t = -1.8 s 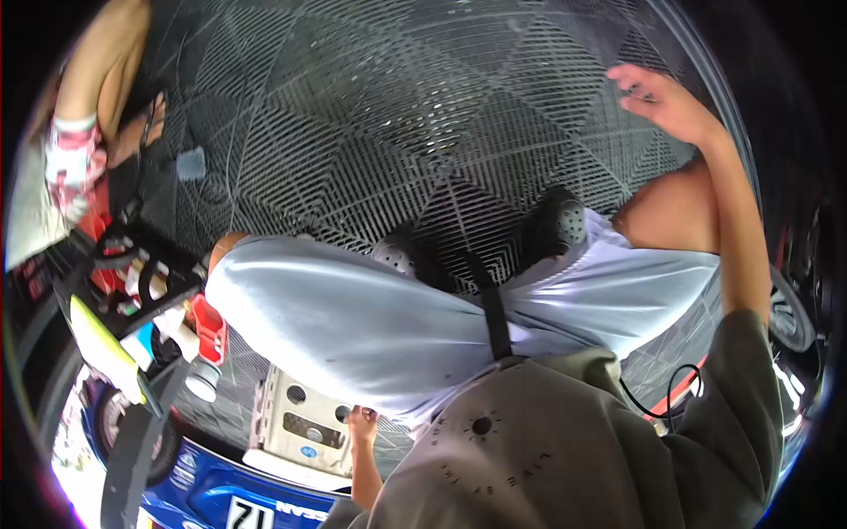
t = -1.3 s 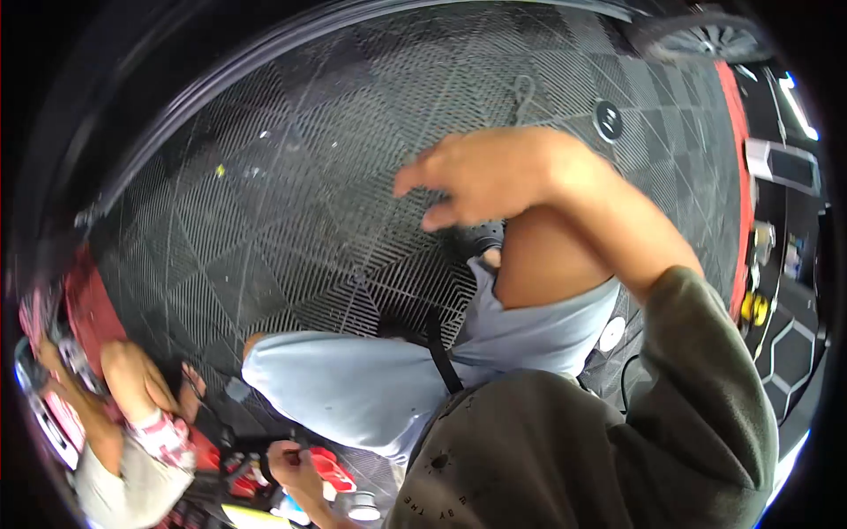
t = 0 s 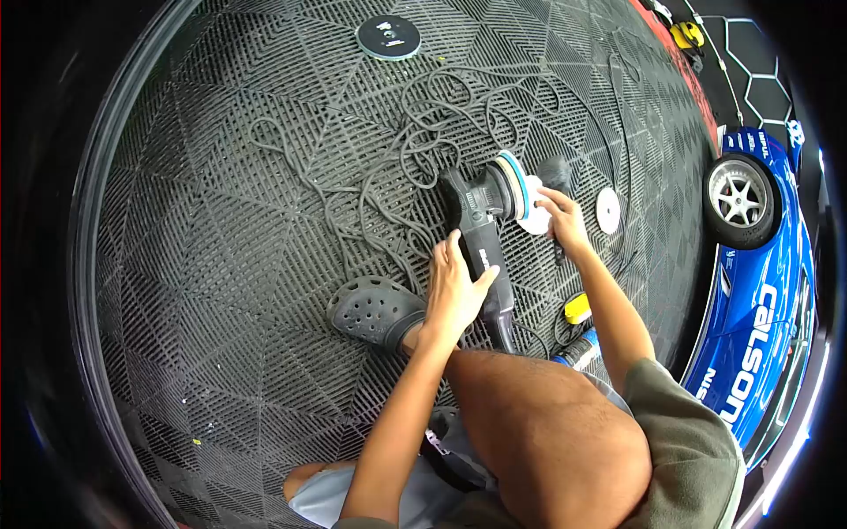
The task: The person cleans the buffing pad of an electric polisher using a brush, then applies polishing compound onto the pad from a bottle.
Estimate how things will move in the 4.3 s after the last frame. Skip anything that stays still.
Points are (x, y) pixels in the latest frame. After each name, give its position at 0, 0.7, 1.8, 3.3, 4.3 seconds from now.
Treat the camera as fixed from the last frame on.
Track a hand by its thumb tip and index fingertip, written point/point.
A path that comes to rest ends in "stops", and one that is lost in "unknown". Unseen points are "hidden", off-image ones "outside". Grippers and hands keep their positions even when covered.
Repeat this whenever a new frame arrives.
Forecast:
black electric polisher with white buffing pad: (482, 238) (475, 234) (284, 375) (271, 362) (284, 306)
dark gray pad cleaning brush: (555, 180) (555, 180) (315, 250) (391, 299) (248, 239)
left hand: (496, 267)/(459, 225) (497, 238)/(439, 223) (249, 382)/(247, 378) (234, 376)/(236, 381) (305, 310)/(245, 314)
right hand: (541, 197)/(536, 188) (519, 193)/(515, 182) (352, 290)/(344, 283) (432, 308)/(410, 306) (287, 215)/(254, 203)

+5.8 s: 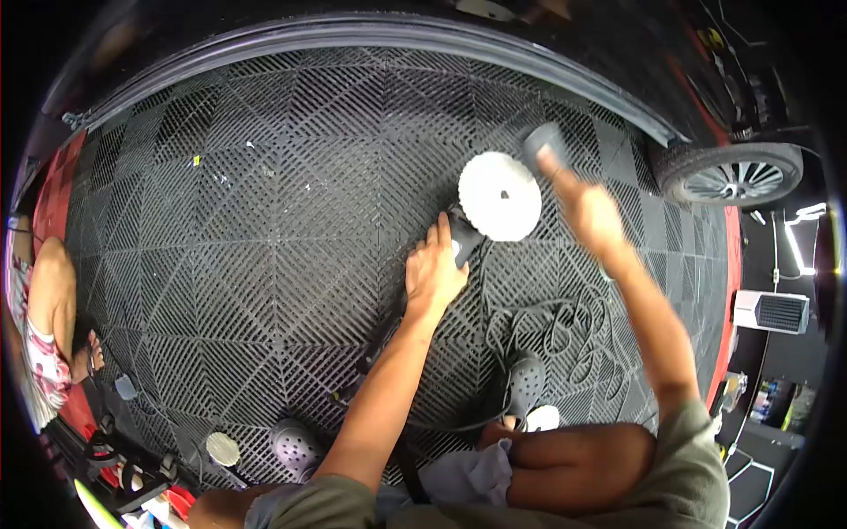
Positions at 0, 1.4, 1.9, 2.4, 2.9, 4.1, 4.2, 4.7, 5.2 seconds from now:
dark gray pad cleaning brush: (548, 152) (558, 141) (516, 161) (504, 188) (540, 149) (495, 170) (498, 171) (499, 151) (493, 159)
right hand: (562, 190)/(540, 152) (573, 183)/(547, 143) (545, 189)/(521, 150) (541, 212)/(504, 181) (579, 187)/(534, 146) (497, 193)/(492, 136) (496, 195)/(494, 142) (494, 169)/(499, 115) (489, 176)/(498, 128)

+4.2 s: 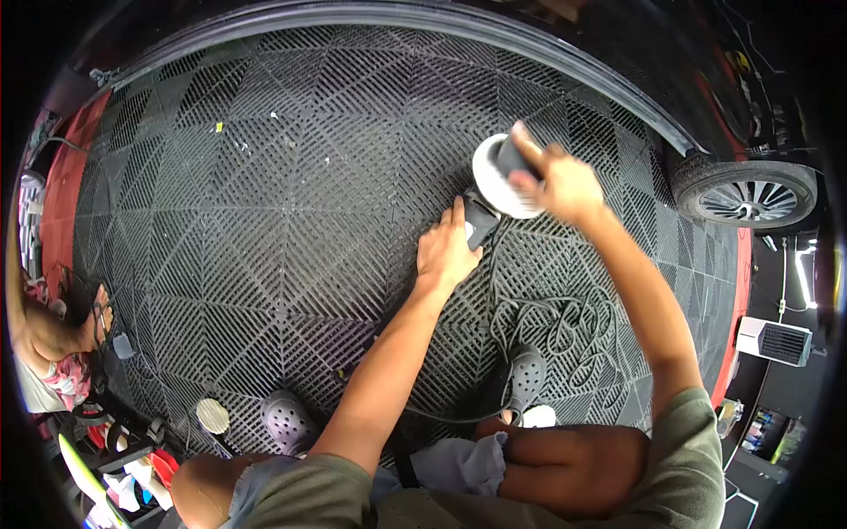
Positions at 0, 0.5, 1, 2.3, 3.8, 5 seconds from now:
dark gray pad cleaning brush: (517, 157) (519, 136) (513, 146) (522, 150) (543, 151) (541, 144)
right hand: (513, 181)/(515, 129) (513, 153)/(522, 102) (508, 162)/(520, 116) (514, 167)/(530, 119) (532, 162)/(552, 123) (530, 152)/(542, 113)

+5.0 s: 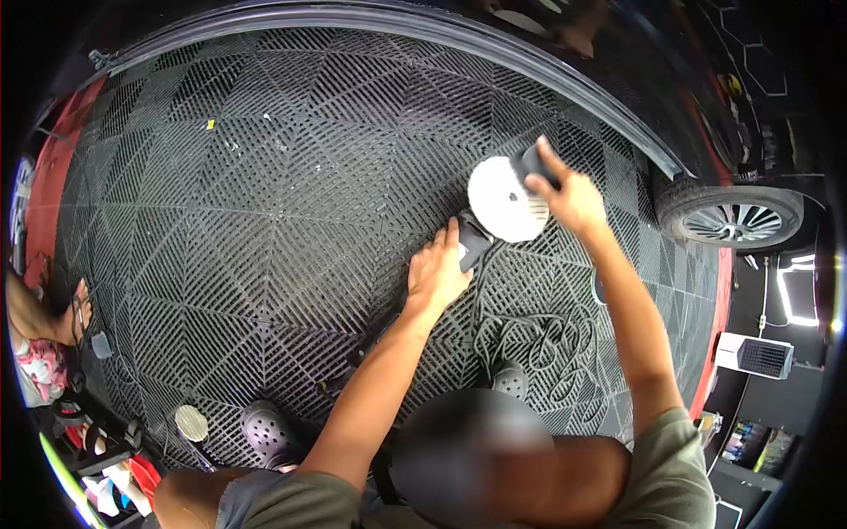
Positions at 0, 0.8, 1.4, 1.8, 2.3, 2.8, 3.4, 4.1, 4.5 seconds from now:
dark gray pad cleaning brush: (536, 165) (536, 174) (551, 162) (506, 180) (557, 168) (529, 177) (545, 175) (568, 166) (525, 200)
right hand: (525, 173)/(539, 134) (528, 184)/(543, 149) (537, 171)/(554, 137) (499, 204)/(508, 157) (545, 179)/(559, 144) (525, 189)/(534, 150) (537, 186)/(551, 149) (557, 175)/(573, 139) (522, 215)/(535, 175)

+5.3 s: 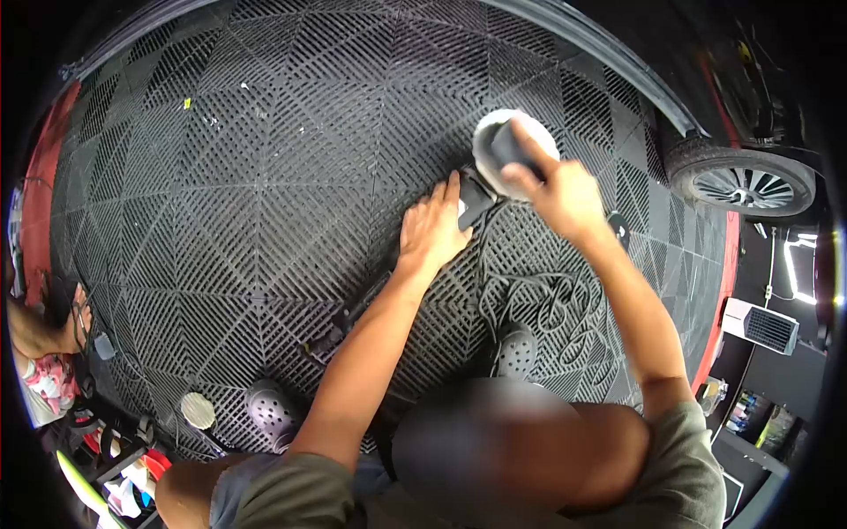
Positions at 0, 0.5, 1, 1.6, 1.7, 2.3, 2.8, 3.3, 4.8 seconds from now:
dark gray pad cleaning brush: (513, 149) (568, 119) (526, 154) (523, 174) (579, 136) (562, 136) (523, 150) (557, 119) (524, 76)
right hand: (505, 170)/(518, 115) (558, 127)/(574, 94) (525, 171)/(534, 126) (518, 196)/(531, 147) (555, 147)/(574, 110) (553, 144)/(572, 108) (516, 169)/(529, 115) (545, 128)/(563, 90) (522, 85)/(541, 61)

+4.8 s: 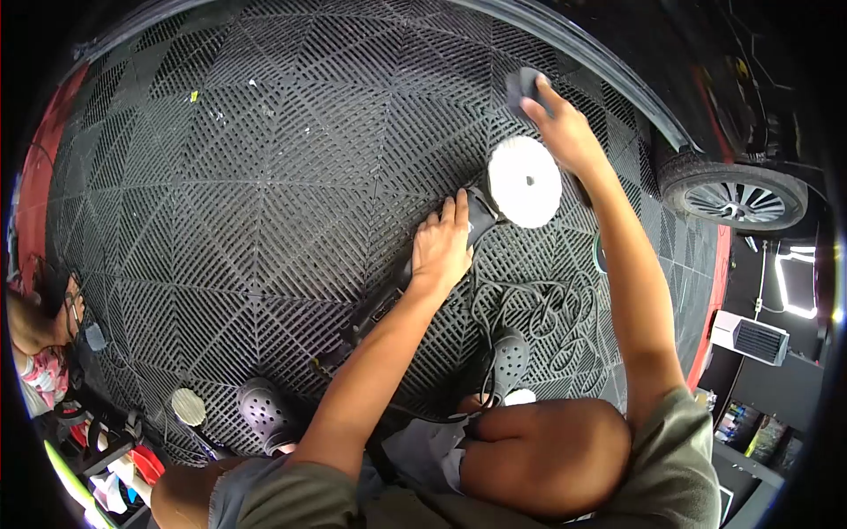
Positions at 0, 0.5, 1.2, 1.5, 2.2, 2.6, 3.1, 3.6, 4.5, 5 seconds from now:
black electric polisher with white buffing pad: (476, 217) (478, 217) (485, 228) (484, 229) (485, 245) (487, 239) (486, 229) (487, 219) stops
dark gray pad cleaning brush: (527, 90) (535, 104) (554, 104) (535, 167) (579, 161) (541, 205) (560, 150) (524, 179) (537, 161) (548, 191)
left hand: (464, 241)/(455, 185) (470, 242)/(456, 189) (472, 252)/(466, 197) (475, 253)/(463, 198) (477, 264)/(466, 208) (477, 264)/(467, 208) (483, 252)/(464, 198) (485, 238)/(462, 186) (481, 248)/(472, 194) (482, 248)/(472, 193)
right hand: (525, 98)/(544, 75) (525, 113)/(539, 94) (546, 108)/(562, 94) (526, 178)/(545, 149) (567, 164)/(583, 150) (531, 219)/(551, 185) (550, 164)/(570, 131) (520, 206)/(527, 166) (537, 183)/(546, 138) (542, 216)/(559, 174)

